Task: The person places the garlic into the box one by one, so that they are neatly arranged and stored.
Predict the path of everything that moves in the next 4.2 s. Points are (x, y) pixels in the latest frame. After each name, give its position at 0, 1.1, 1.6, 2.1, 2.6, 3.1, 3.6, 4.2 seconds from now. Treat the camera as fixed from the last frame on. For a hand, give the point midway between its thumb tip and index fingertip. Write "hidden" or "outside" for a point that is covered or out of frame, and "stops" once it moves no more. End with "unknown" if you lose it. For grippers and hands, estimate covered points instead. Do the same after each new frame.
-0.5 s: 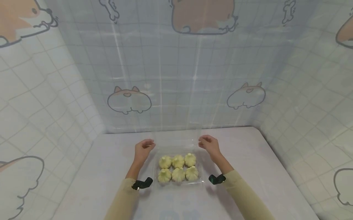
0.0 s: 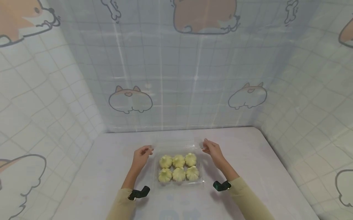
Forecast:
left hand: (146, 148) (148, 166) (148, 174) (148, 174) (147, 176) (147, 175) (147, 174) (132, 170)
right hand: (199, 142) (199, 170) (200, 176) (198, 174) (198, 175) (198, 175) (198, 174) (210, 162)

